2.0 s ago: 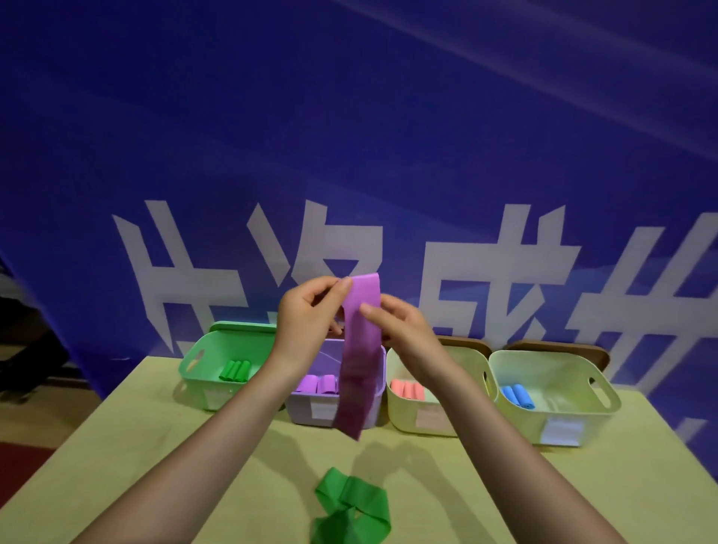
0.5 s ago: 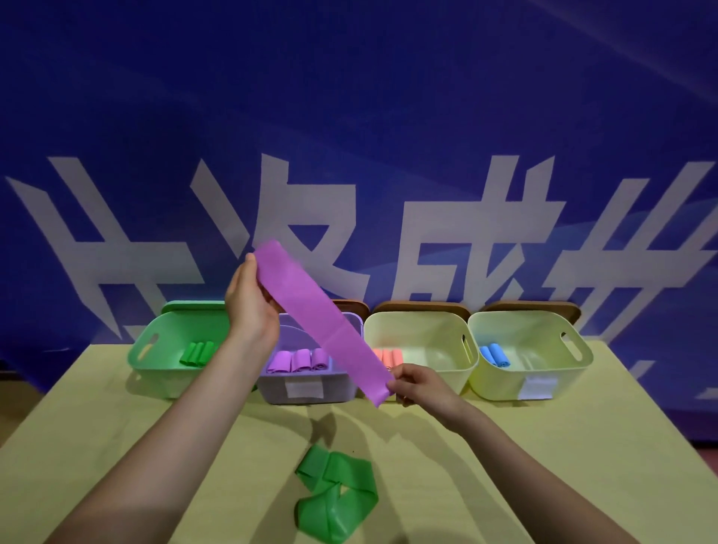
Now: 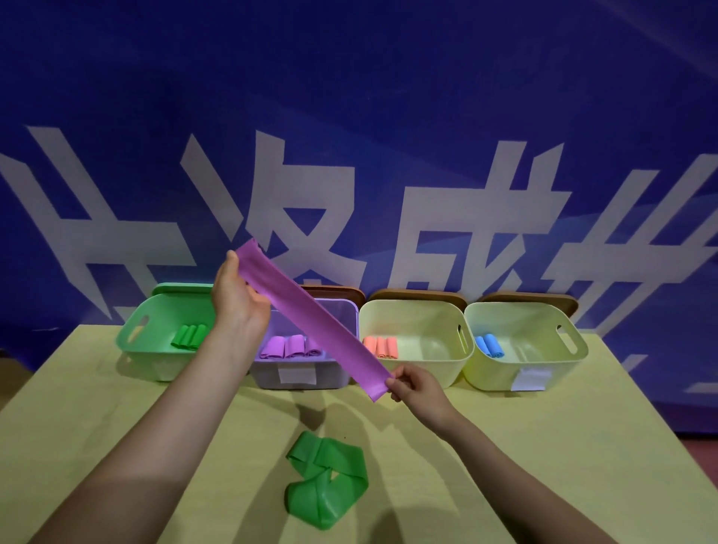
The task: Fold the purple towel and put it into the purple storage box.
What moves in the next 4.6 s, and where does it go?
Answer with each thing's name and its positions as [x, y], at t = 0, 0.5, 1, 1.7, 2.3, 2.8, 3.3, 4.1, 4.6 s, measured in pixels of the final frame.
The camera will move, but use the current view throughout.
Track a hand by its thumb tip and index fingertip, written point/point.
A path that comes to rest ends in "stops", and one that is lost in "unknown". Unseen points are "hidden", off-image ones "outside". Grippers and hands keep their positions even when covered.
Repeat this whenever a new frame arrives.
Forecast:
purple band-like towel: [315, 319] [332, 345] [356, 376] [359, 395] [365, 364] [370, 367] [375, 373] [373, 383] [373, 357]
left hand: [236, 254]/[249, 251] [319, 295]/[330, 298] [347, 314]/[361, 312] [365, 314]/[380, 317] [358, 300]/[377, 308] [367, 297]/[369, 321] [370, 317]/[384, 318] [363, 315]/[385, 320] [367, 317]/[382, 325]
right hand: [388, 382]/[390, 385] [364, 345]/[356, 331] [365, 315]/[359, 314] [397, 318]/[375, 315] [381, 305]/[375, 294] [376, 315]/[374, 318] [383, 320]/[376, 318] [401, 324]/[381, 312] [382, 323]/[377, 330]

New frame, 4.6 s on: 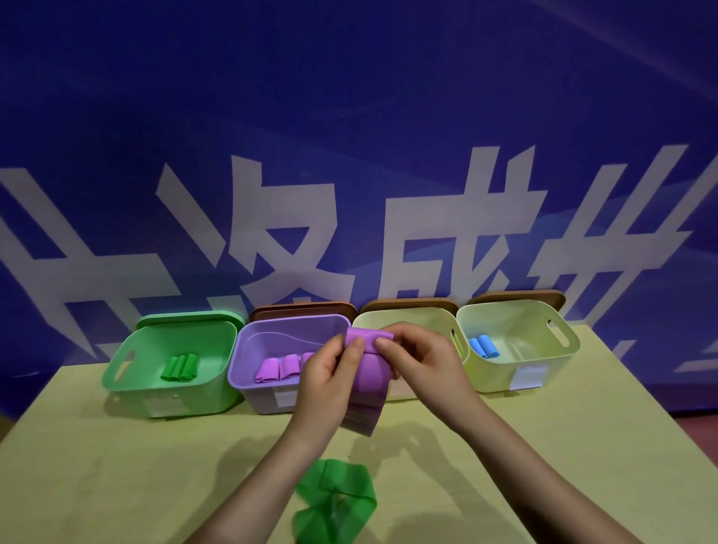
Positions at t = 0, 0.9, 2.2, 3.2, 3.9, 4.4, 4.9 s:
purple band-like towel: [369, 376] [357, 380] [362, 383] [374, 385] [363, 391] [369, 379] [366, 385]
left hand: [359, 335]/[375, 342] [346, 334]/[363, 331] [356, 336]/[371, 337] [360, 343]/[370, 350] [356, 339]/[373, 345] [361, 345]/[376, 344] [358, 336]/[369, 354]
right hand: [375, 340]/[371, 347] [368, 341]/[356, 323] [374, 336]/[365, 332] [376, 346]/[371, 345] [370, 353]/[357, 339] [372, 351]/[364, 340] [370, 352]/[367, 349]

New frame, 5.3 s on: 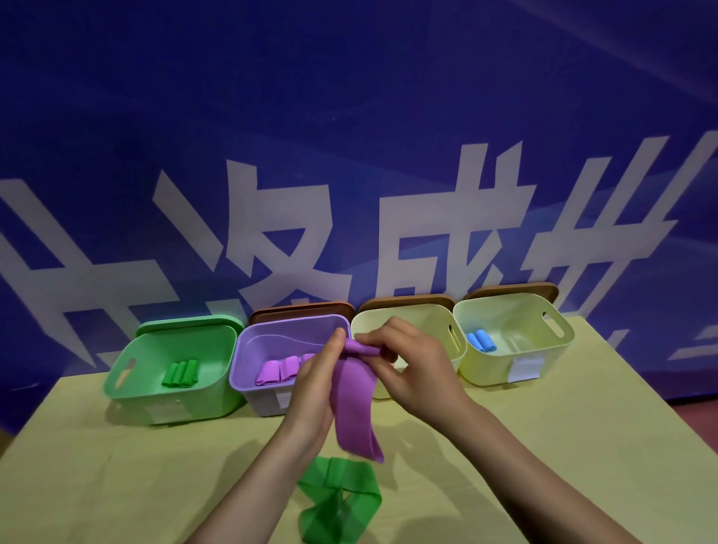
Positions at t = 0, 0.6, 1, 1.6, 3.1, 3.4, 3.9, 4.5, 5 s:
purple band-like towel: [356, 390] [364, 368] [370, 375] [368, 375] [373, 368] [370, 365] [376, 370] [372, 359] [357, 358]
left hand: [344, 327]/[372, 346] [351, 340]/[360, 334] [363, 349]/[375, 349] [359, 339]/[375, 341] [362, 349]/[376, 360] [357, 336]/[376, 349] [366, 356]/[377, 368] [360, 360]/[366, 366] [353, 354]/[361, 346]
right hand: [365, 349]/[355, 337] [367, 353]/[364, 348] [373, 359]/[375, 362] [379, 353]/[372, 327] [380, 359]/[373, 336] [382, 359]/[369, 334] [382, 364]/[371, 356] [380, 364]/[372, 340] [382, 362]/[360, 348]

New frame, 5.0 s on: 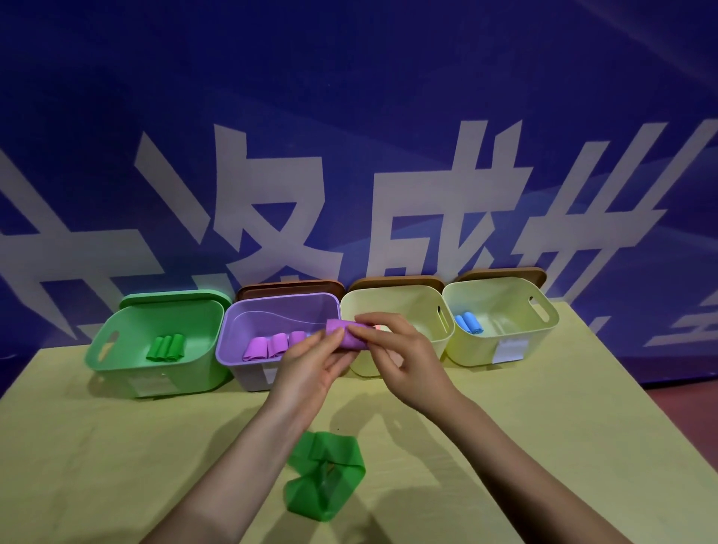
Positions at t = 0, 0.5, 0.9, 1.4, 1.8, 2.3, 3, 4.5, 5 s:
purple band-like towel: [347, 334] [348, 331] [347, 345] [337, 338] [313, 310] [309, 327] [306, 336] stops
left hand: [342, 330]/[350, 322] [344, 335]/[342, 313] [343, 347]/[343, 334] [334, 335]/[339, 326] [281, 300]/[290, 301] [220, 327]/[217, 321] [221, 325]/[218, 319] [232, 322]/[230, 310] [269, 367]/[277, 353]
right hand: [372, 339]/[349, 324] [362, 338]/[357, 320] [356, 346]/[345, 336] [345, 336]/[337, 336] [314, 318]/[314, 320] [306, 327]/[310, 331] [307, 336]/[310, 333] [321, 291]/[315, 288] [349, 337]/[338, 339]

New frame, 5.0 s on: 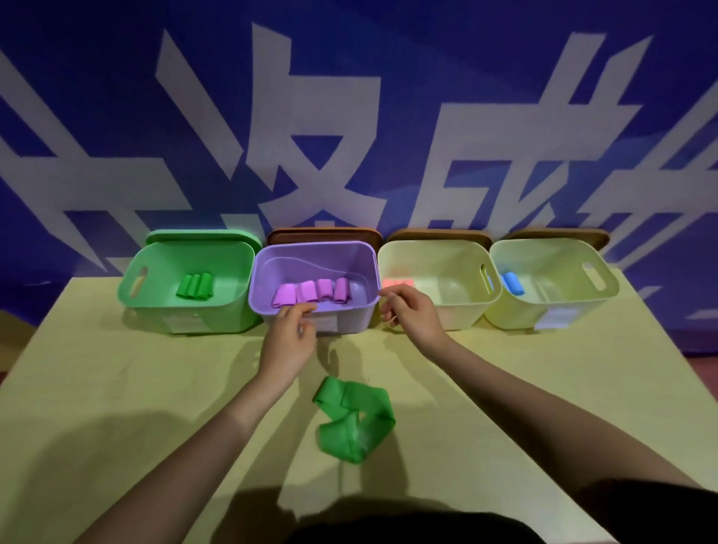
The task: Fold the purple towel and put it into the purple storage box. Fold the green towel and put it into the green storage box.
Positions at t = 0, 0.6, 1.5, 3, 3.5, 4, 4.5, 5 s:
green band-like towel: [353, 418] [355, 422] [387, 368] [447, 299] [454, 295] [445, 311] [451, 308] [415, 283]
left hand: [307, 320]/[314, 307] [331, 395]/[334, 387] [362, 333]/[378, 334] [415, 212]/[430, 210] [468, 236]/[487, 239] [464, 249]/[474, 250] [441, 223]/[463, 224] [373, 195]/[400, 192]
right hand: [393, 296]/[380, 297] [374, 385]/[376, 377] [390, 323]/[391, 333] [492, 374]/[509, 380] [473, 275]/[459, 263] [466, 271]/[452, 265] [461, 266]/[445, 277] [446, 312]/[429, 301]

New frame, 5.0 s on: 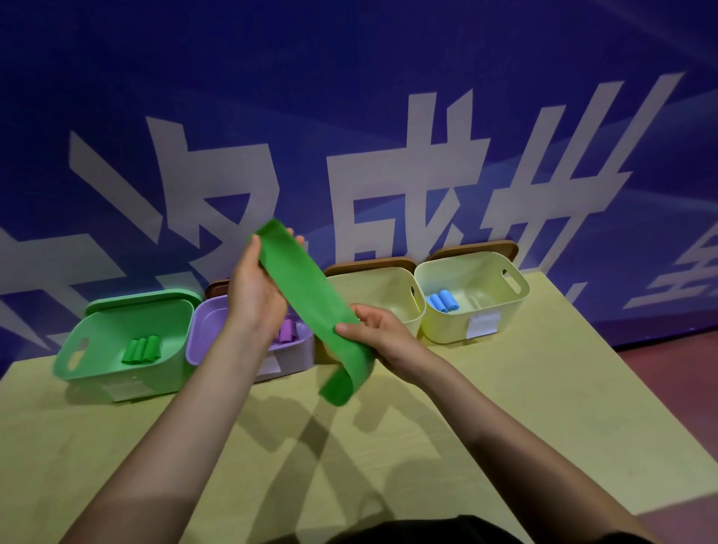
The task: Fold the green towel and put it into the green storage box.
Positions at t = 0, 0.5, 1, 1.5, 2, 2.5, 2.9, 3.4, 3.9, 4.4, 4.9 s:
green band-like towel: [319, 308] [295, 331] [304, 322] [329, 319] [377, 338] [374, 352] [374, 342] [368, 368] [366, 341] [367, 357] [359, 360]
left hand: [258, 237]/[287, 232] [203, 272]/[229, 263] [213, 283]/[227, 275] [240, 305]/[247, 301] [327, 386]/[333, 384] [361, 293]/[386, 297] [361, 299]/[379, 308] [350, 295]/[369, 299] [358, 297]/[366, 312] [353, 296]/[365, 302] [353, 300]/[355, 319]
right hand: [335, 329]/[325, 322] [367, 371]/[369, 379] [372, 340]/[372, 338] [421, 324]/[423, 336] [381, 284]/[383, 280] [370, 283]/[369, 282] [378, 294]/[372, 287] [378, 302]/[359, 296] [372, 297]/[371, 297] [370, 305]/[364, 297] [364, 303]/[362, 305]

